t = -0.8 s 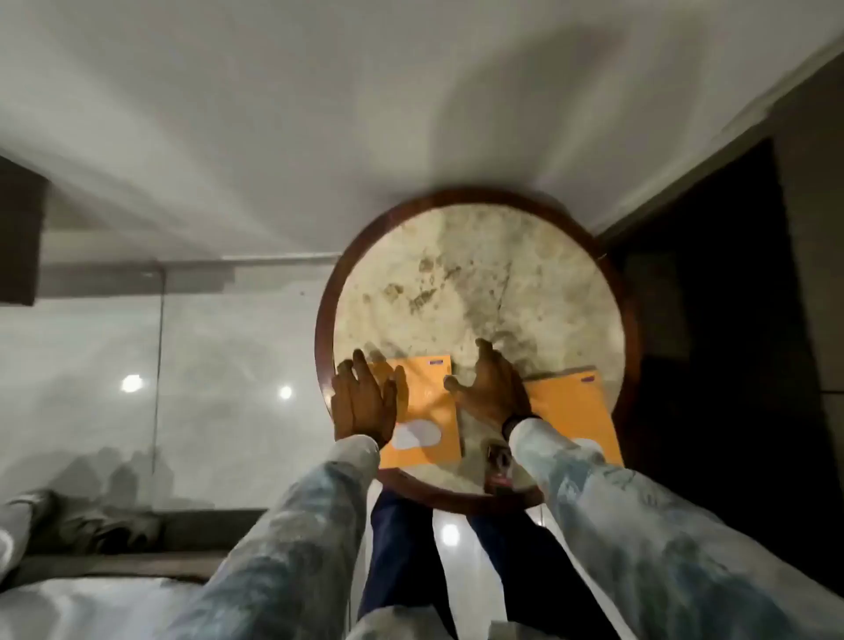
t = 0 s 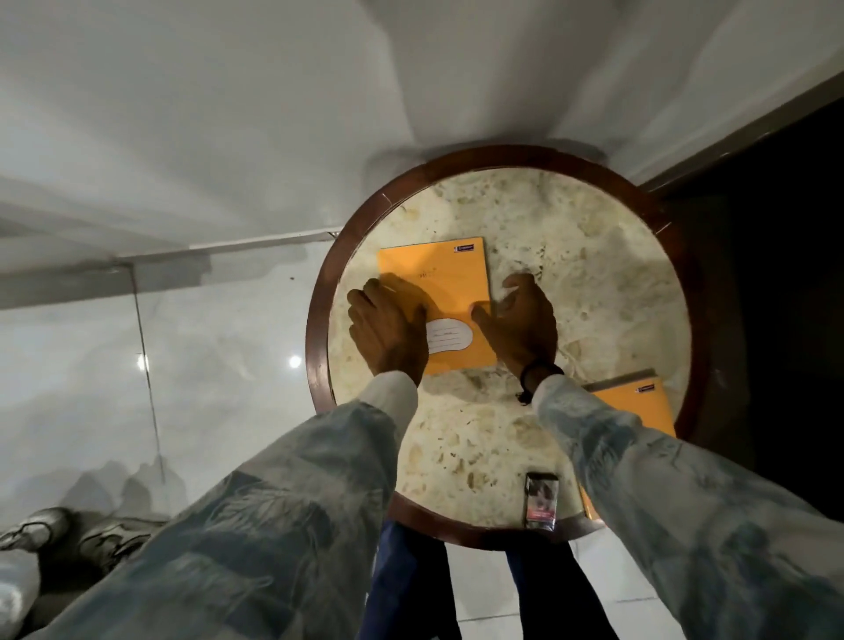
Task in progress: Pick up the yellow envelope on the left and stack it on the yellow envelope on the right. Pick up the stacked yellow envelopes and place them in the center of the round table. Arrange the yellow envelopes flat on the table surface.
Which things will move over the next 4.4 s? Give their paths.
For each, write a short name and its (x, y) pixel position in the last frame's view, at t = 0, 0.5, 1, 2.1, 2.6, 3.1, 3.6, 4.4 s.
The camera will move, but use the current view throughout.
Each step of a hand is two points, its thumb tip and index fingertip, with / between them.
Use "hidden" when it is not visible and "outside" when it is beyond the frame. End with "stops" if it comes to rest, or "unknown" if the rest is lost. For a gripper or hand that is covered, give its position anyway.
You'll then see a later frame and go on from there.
yellow envelope with white label: (630, 429) (617, 444) (577, 372) (453, 314) (470, 315) (438, 305) stops
small black and red pack: (541, 501) (541, 501) (541, 501) (541, 501) (541, 501) (541, 501) (541, 501) (561, 287)
left hand: (424, 301)/(379, 288) (603, 445)/(569, 430) (556, 353)/(533, 355) (422, 306)/(396, 291) (430, 325)/(408, 307) (407, 293)/(387, 299) (483, 315)/(457, 269) (483, 314)/(456, 267)
right hand: (472, 309)/(501, 291) (625, 452)/(689, 416) (592, 382)/(629, 371) (481, 289)/(491, 271) (509, 326)/(530, 302) (481, 297)/(484, 299) (533, 463)/(560, 434) (546, 298)/(577, 266)

